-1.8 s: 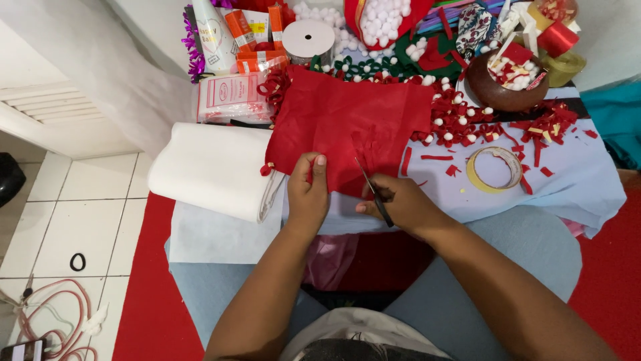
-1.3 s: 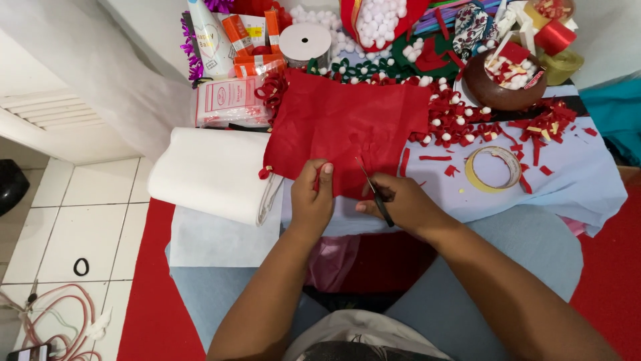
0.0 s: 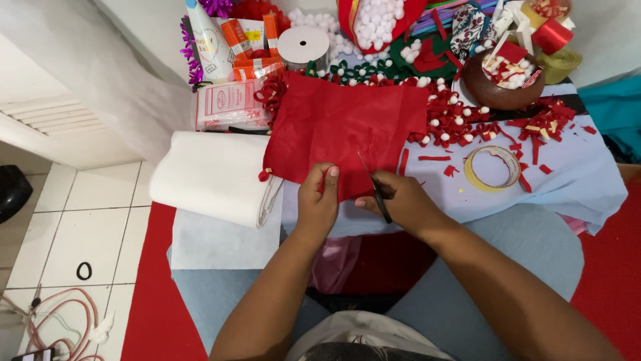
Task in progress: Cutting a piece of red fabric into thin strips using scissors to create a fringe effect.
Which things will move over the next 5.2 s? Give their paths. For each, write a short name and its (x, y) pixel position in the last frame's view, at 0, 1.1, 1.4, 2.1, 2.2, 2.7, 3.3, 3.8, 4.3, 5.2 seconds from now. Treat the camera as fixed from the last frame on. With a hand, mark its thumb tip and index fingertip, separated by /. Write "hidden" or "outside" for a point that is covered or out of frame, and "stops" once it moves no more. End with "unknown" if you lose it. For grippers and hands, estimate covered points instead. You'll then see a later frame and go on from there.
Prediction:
black-handled scissors: (377, 192) (377, 192) (366, 203) (368, 202) (367, 202) (367, 200) (368, 199) (369, 196) (371, 197) (372, 190)
small red fabric piece: (348, 176) (336, 177) (335, 176) (337, 177) (337, 177) (336, 175) (339, 177) (342, 178) (342, 179) (347, 178)
left hand: (332, 167)/(342, 175) (312, 164)/(322, 170) (313, 162)/(325, 170) (315, 163)/(330, 173) (315, 164)/(331, 174) (315, 162)/(330, 171) (321, 164)/(334, 174) (324, 165)/(337, 176) (325, 164)/(339, 173) (330, 165)/(341, 174)
right hand: (357, 204)/(370, 198) (358, 207)/(368, 197) (351, 221)/(360, 207) (351, 218)/(358, 207) (349, 217)/(358, 206) (351, 217)/(362, 211) (351, 217)/(365, 208) (353, 212)/(367, 209) (354, 213)/(367, 207) (354, 213)/(365, 204)

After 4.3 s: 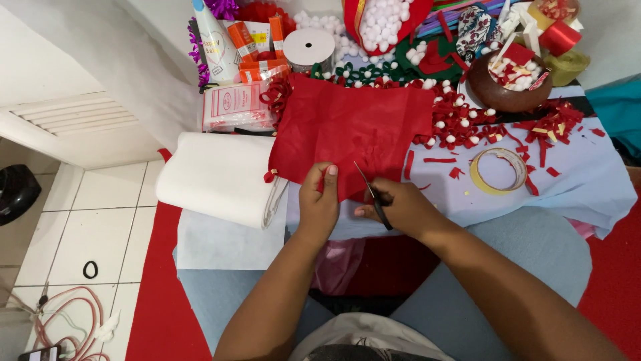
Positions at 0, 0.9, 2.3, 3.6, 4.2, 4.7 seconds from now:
left hand: (329, 164)/(343, 173) (334, 165)/(346, 174) (319, 163)/(335, 174) (330, 167)/(343, 176) (332, 169)/(345, 174) (347, 174)/(357, 181)
right hand: (358, 214)/(371, 208) (358, 213)/(369, 205) (352, 220)/(363, 213) (354, 217)/(372, 214) (358, 220)/(368, 197) (356, 208)/(371, 187)

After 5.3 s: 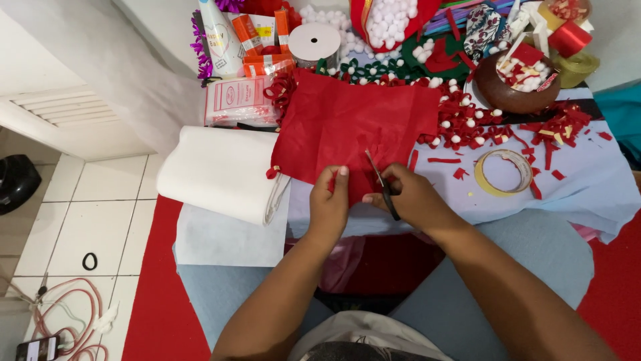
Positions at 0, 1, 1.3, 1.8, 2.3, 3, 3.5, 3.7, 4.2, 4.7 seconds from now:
black-handled scissors: (384, 187) (380, 196) (379, 194) (378, 193) (377, 195) (376, 193) (378, 194) (376, 194) (376, 192) (397, 176)
right hand: (366, 200)/(380, 185) (363, 211)/(373, 195) (363, 206)/(371, 197) (362, 207)/(371, 197) (361, 209)/(371, 194) (360, 208)/(371, 193) (360, 210)/(372, 190) (359, 210)/(372, 192) (361, 207)/(372, 191) (371, 189)/(378, 169)

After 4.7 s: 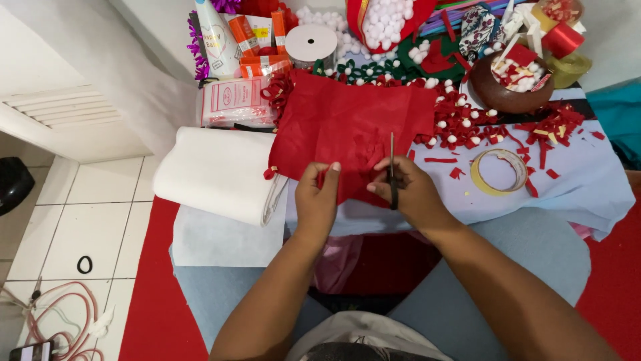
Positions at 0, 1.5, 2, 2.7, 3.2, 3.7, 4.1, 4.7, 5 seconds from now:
black-handled scissors: (393, 174) (365, 223) (367, 221) (367, 218) (366, 216) (369, 212) (370, 209) (375, 203) (384, 190)
left hand: (336, 167)/(338, 174) (319, 159)/(331, 176) (330, 166)/(340, 182) (326, 163)/(337, 181) (327, 164)/(336, 180) (340, 168)/(347, 183) (340, 168)/(347, 182) (354, 171)/(359, 181) (361, 177)/(355, 160)
right hand: (367, 188)/(374, 168) (347, 238)/(355, 224) (349, 232)/(356, 223) (348, 229)/(356, 222) (348, 230)/(357, 223) (351, 226)/(362, 216) (353, 225)/(363, 212) (356, 216)/(365, 205) (365, 201)/(374, 194)

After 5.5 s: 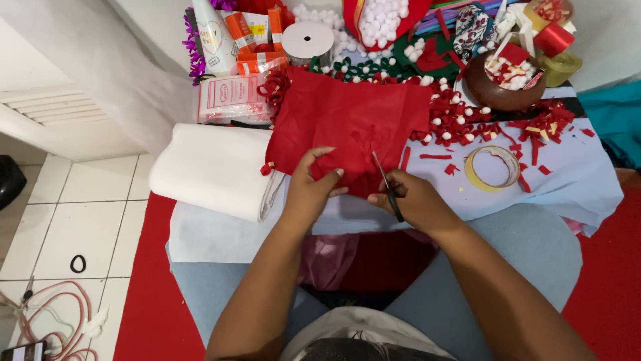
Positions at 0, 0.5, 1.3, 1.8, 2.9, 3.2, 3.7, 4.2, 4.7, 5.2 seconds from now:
small red fabric piece: (340, 168) (347, 170) (344, 170) (344, 171) (350, 174) (357, 179) (357, 179) (340, 169) stops
left hand: (342, 171)/(335, 149) (350, 175)/(345, 154) (349, 174)/(344, 155) (349, 174)/(343, 154) (356, 180)/(350, 159) (362, 184)/(357, 161) (365, 185)/(360, 163) (349, 172)/(338, 152) stops
right hand: (370, 199)/(380, 193) (368, 206)/(379, 195) (368, 208)/(378, 196) (367, 207)/(377, 198) (368, 207)/(377, 197) (369, 205)/(381, 194) (369, 202)/(380, 194) (367, 213)/(378, 204) stops

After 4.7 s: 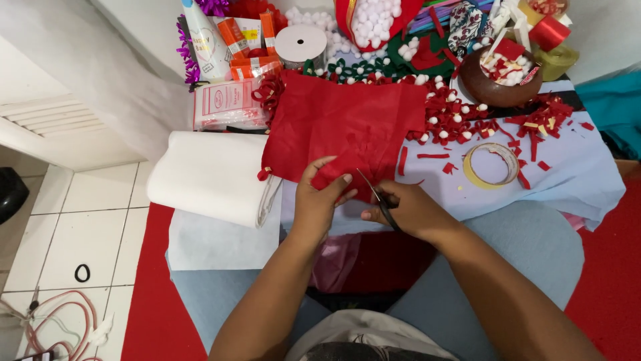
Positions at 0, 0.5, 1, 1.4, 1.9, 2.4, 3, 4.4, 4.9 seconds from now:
black-handled scissors: (379, 201) (379, 198) (382, 197) (382, 196) (380, 191) (384, 190) (389, 188) (387, 193) (381, 199)
small red fabric piece: (339, 173) (337, 172) (346, 178) (346, 178) (349, 180) (335, 178) (353, 187) (334, 172) (335, 171)
left hand: (350, 178)/(337, 158) (349, 176)/(336, 158) (357, 181)/(343, 160) (359, 185)/(347, 163) (361, 184)/(349, 163) (341, 177)/(334, 162) (359, 192)/(358, 172) (340, 176)/(331, 156) (345, 173)/(334, 155)
right hand: (363, 216)/(371, 205) (365, 217)/(372, 204) (366, 213)/(375, 200) (366, 211)/(376, 197) (365, 209)/(373, 195) (368, 205)/(379, 194) (376, 206)/(383, 201) (370, 207)/(378, 197) (363, 216)/(371, 202)

